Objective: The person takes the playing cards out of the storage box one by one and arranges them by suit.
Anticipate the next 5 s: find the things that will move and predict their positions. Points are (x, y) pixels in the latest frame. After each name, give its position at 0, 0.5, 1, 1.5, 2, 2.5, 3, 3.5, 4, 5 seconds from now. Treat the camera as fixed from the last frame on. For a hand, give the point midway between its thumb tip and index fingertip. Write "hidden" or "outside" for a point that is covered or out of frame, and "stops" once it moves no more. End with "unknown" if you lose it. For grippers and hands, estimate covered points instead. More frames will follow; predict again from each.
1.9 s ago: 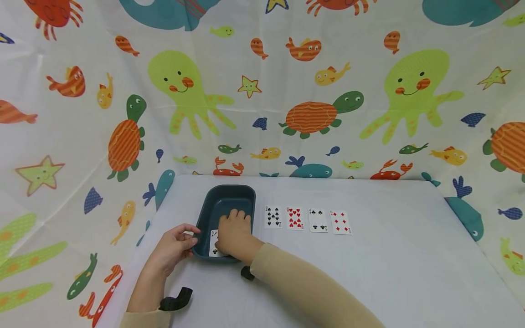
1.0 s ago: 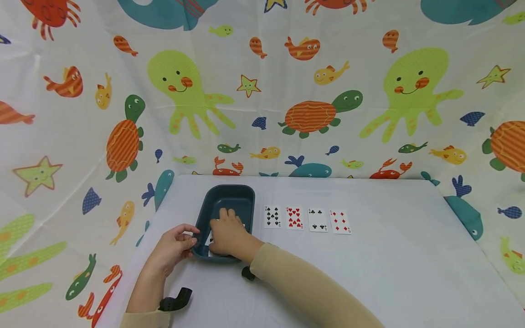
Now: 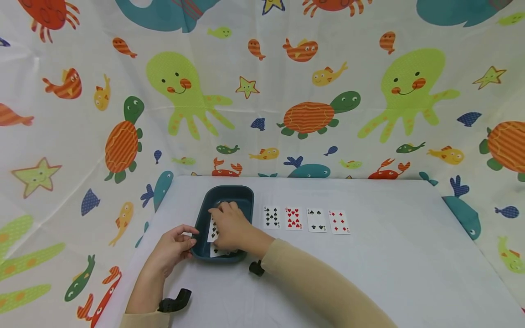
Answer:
ten of spades card: (216, 229) (228, 225) (256, 228) (268, 243) (267, 250) stops
right hand: (206, 227) (218, 224) (247, 226) (260, 243) (258, 250) (261, 241) (246, 230) (223, 228) (212, 236) (217, 241)

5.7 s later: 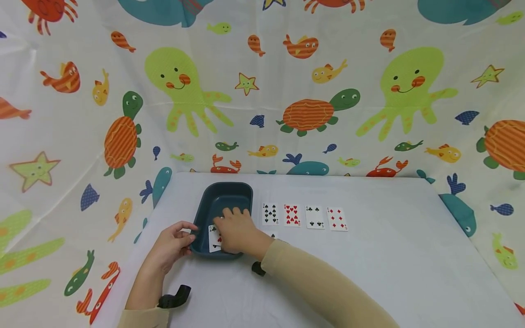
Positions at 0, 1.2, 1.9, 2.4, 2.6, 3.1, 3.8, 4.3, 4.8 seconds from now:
eight of hearts card: (224, 236) (219, 223) (248, 222) (277, 232) (286, 238) (292, 244) stops
right hand: (212, 234) (210, 225) (238, 222) (268, 231) (276, 238) (283, 245) (274, 233) (247, 227) (212, 227)

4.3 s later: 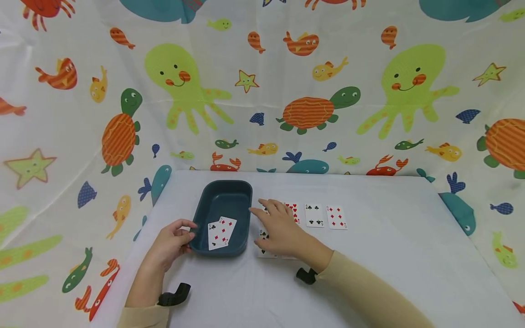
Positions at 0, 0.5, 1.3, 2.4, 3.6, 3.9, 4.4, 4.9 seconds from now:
seven of diamonds card: (225, 230) (225, 230) (217, 232) (217, 229) (239, 218) (254, 222) (284, 231) (313, 240)
right hand: (247, 225) (211, 226) (211, 232) (208, 227) (231, 217) (246, 220) (277, 231) (307, 240)

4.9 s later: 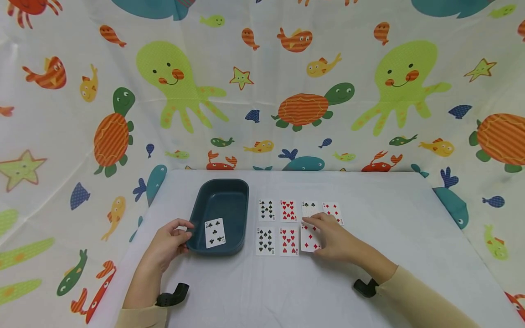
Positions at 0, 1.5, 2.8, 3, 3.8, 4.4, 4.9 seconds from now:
seven of diamonds card: (310, 237) (342, 245) stops
right hand: (304, 237) (335, 232) (233, 221) (219, 223) (202, 234) stops

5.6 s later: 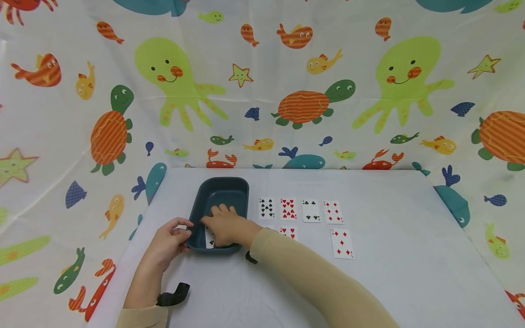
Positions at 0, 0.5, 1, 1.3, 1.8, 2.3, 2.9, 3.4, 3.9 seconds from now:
five of clubs card: (213, 235) (214, 236) (214, 235) (213, 232) (215, 226) (226, 222) (255, 227) (286, 231) (310, 239)
right hand: (202, 235) (201, 236) (201, 235) (200, 234) (203, 226) (214, 221) (244, 227) (275, 231) (298, 241)

